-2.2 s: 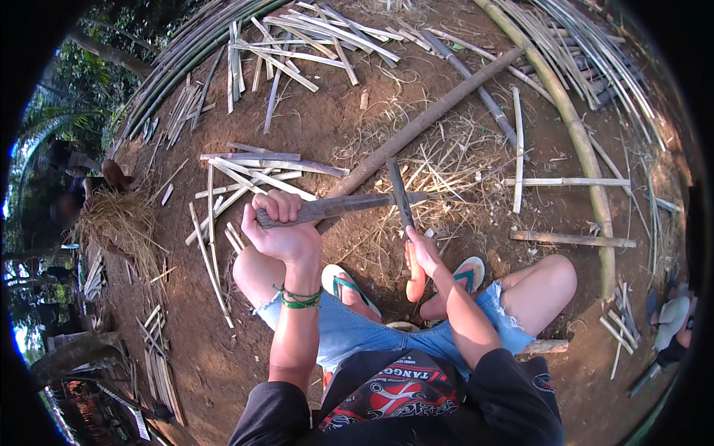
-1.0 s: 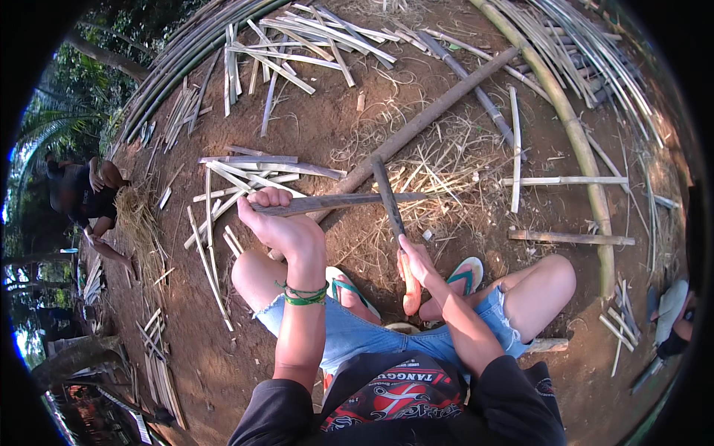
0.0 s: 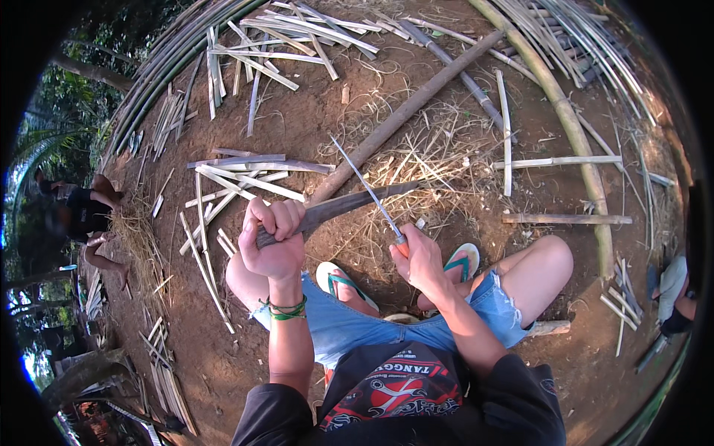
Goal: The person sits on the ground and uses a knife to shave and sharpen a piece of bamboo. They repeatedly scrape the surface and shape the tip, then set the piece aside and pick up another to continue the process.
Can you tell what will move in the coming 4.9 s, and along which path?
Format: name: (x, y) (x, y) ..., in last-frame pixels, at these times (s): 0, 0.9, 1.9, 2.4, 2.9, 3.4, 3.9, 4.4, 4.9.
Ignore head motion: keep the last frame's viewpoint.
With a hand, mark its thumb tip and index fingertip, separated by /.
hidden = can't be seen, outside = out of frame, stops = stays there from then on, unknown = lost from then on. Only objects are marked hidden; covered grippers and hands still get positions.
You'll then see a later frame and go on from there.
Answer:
flat bamboo strip: (338, 205) (350, 213) (344, 241) (339, 231) (343, 231) stops
long knife with wooden handle: (377, 202) (364, 221) (393, 226) (398, 228) (407, 225) (408, 223) (429, 220) (421, 221) (423, 226)
left hand: (248, 223)/(268, 230) (274, 242)/(294, 251) (295, 319)/(292, 307) (282, 317)/(283, 297) (281, 317)/(285, 298) (285, 326)/(285, 301) (288, 324)/(287, 311) (285, 323)/(298, 304) (283, 327)/(294, 308)
right hand: (395, 246)/(405, 235) (399, 257)/(409, 250) (416, 255)/(423, 252) (427, 261)/(432, 256) (432, 252)/(436, 247) (436, 252)/(443, 246) (449, 244)/(456, 240) stops

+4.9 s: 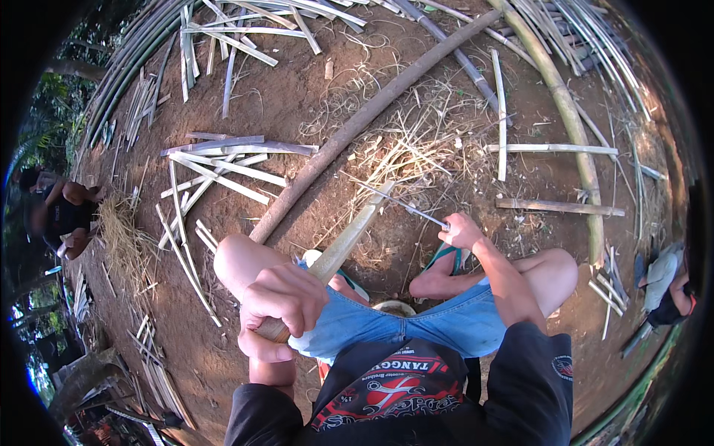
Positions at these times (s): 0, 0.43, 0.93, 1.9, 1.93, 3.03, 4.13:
left hand: (283, 356)/(291, 331) (278, 348)/(287, 327) (283, 350)/(291, 329) (288, 342)/(295, 323) (289, 343)/(297, 323) stops

